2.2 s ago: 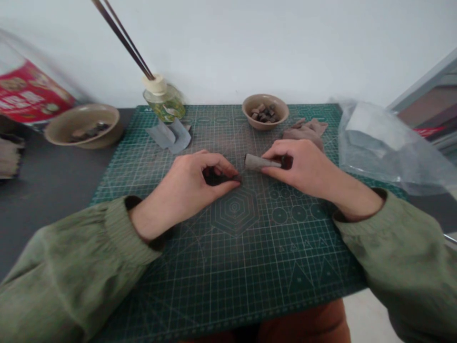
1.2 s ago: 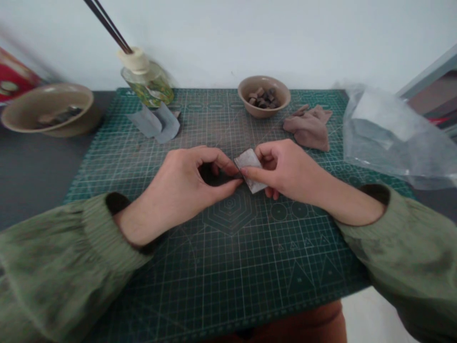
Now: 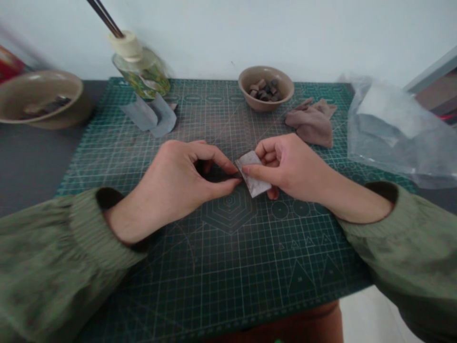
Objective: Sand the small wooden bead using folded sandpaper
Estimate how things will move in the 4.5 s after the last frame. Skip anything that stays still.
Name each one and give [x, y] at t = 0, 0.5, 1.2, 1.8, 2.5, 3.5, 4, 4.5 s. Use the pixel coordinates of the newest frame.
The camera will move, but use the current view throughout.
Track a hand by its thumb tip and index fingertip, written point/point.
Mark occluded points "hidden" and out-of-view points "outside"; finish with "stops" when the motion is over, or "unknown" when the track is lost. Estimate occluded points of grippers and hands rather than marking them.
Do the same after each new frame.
folded grey sandpaper: [253, 173] [253, 170] [252, 170] [254, 171] [260, 163] [266, 150] [259, 166] [254, 173]
small dark wooden bead: [238, 175] [239, 174] [237, 174] [238, 175] [238, 175] [241, 165] [235, 174] [238, 174]
left hand: [237, 179]/[233, 175] [237, 179]/[234, 176] [237, 179]/[232, 176] [236, 179]/[232, 175] [237, 180]/[233, 176] [236, 170]/[240, 163] [231, 179]/[234, 173] [234, 180]/[235, 174]
right hand: [236, 175]/[251, 174] [236, 174]/[254, 174] [238, 173]/[256, 173] [242, 175]/[258, 173] [245, 161]/[262, 165] [244, 145]/[270, 149] [239, 168]/[259, 165] [241, 173]/[260, 170]

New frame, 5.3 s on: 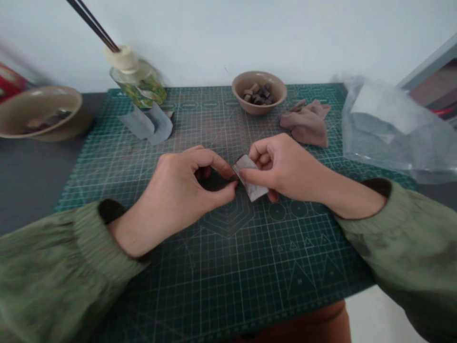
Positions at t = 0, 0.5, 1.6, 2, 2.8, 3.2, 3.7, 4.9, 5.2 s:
folded grey sandpaper: [251, 177] [254, 177] [259, 170] [254, 172] [264, 151] [265, 157] [255, 180] [252, 179] [251, 179]
small dark wooden bead: [235, 179] [238, 178] [238, 180] [237, 180] [243, 188] [241, 180] [237, 184] [238, 182] [235, 180]
left hand: [233, 185]/[234, 179] [231, 184]/[233, 180] [231, 184]/[235, 181] [233, 185]/[235, 182] [244, 194]/[252, 182] [239, 185]/[243, 179] [233, 188]/[239, 184] [238, 188]/[232, 189] [237, 186]/[234, 184]
right hand: [242, 178]/[257, 176] [244, 178]/[258, 177] [246, 170]/[265, 175] [241, 173]/[258, 173] [246, 147]/[268, 153] [246, 154]/[265, 160] [243, 179]/[263, 185] [244, 183]/[258, 184] [245, 181]/[259, 184]

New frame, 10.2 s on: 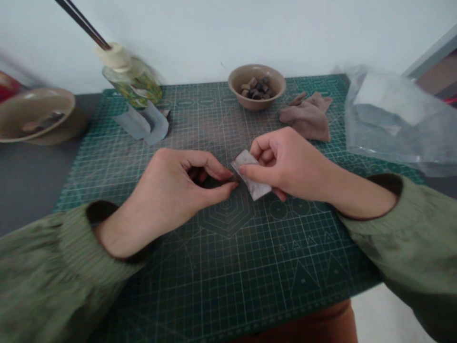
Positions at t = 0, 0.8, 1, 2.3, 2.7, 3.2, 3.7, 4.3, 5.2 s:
folded grey sandpaper: [251, 174] [250, 174] [255, 165] [260, 162] [258, 184] [252, 185] [251, 184] [255, 189] [254, 181]
small dark wooden bead: [235, 179] [234, 180] [231, 181] [240, 186] [237, 189] [237, 188] stops
left hand: [234, 185]/[230, 183] [234, 186]/[231, 183] [230, 184]/[228, 180] [236, 191]/[236, 187] [235, 194]/[232, 195] [234, 194]/[234, 189] [233, 195]/[233, 189] [231, 191]/[231, 188] [234, 194]/[233, 189]
right hand: [241, 174]/[259, 177] [243, 172]/[255, 174] [246, 161]/[261, 163] [241, 163]/[263, 166] [245, 186]/[259, 189] [247, 187]/[258, 186] [244, 186]/[257, 188] [243, 187]/[257, 189] [243, 180]/[260, 180]

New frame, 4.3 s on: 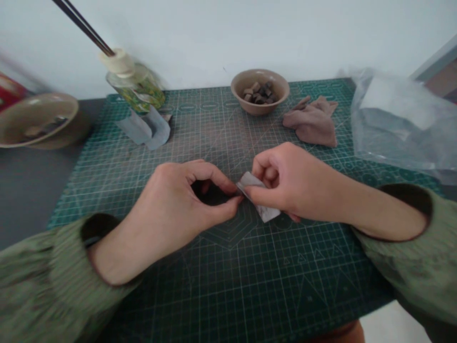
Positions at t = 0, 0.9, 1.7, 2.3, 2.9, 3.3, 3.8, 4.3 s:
folded grey sandpaper: [258, 196] [257, 188] [261, 178] [261, 180] [263, 172] [264, 167] [261, 183] [256, 187]
small dark wooden bead: [240, 193] [241, 193] [246, 197] [246, 203] [244, 196] [248, 202] [241, 192] [243, 191]
left hand: [234, 198]/[233, 194] [237, 201]/[236, 196] [236, 204]/[242, 199] [238, 206]/[243, 204] [241, 201]/[241, 201] [246, 206]/[252, 200] [237, 199]/[240, 192] [240, 196]/[235, 194]
right hand: [245, 194]/[261, 197] [246, 186]/[264, 187] [248, 176]/[267, 179] [241, 180]/[265, 180] [250, 170]/[268, 173] [249, 166]/[266, 170] [248, 184]/[266, 190] [245, 189]/[266, 192]

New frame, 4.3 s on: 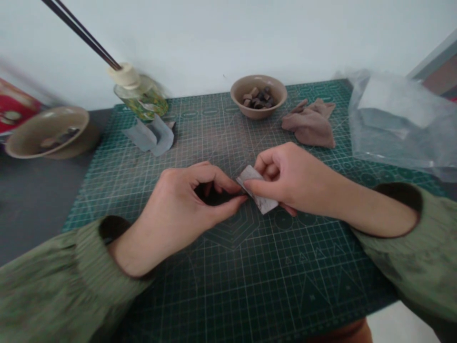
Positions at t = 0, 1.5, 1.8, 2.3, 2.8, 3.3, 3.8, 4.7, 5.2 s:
folded grey sandpaper: [257, 189] [257, 193] [261, 195] [262, 195] [262, 194] [258, 190] [258, 193] [258, 192] [272, 175]
right hand: [246, 191]/[266, 194] [247, 191]/[266, 193] [249, 191]/[269, 193] [249, 191]/[266, 195] [249, 191]/[264, 194] [250, 190]/[265, 194] [248, 190]/[264, 194] [250, 192]/[266, 195] [250, 180]/[280, 174]

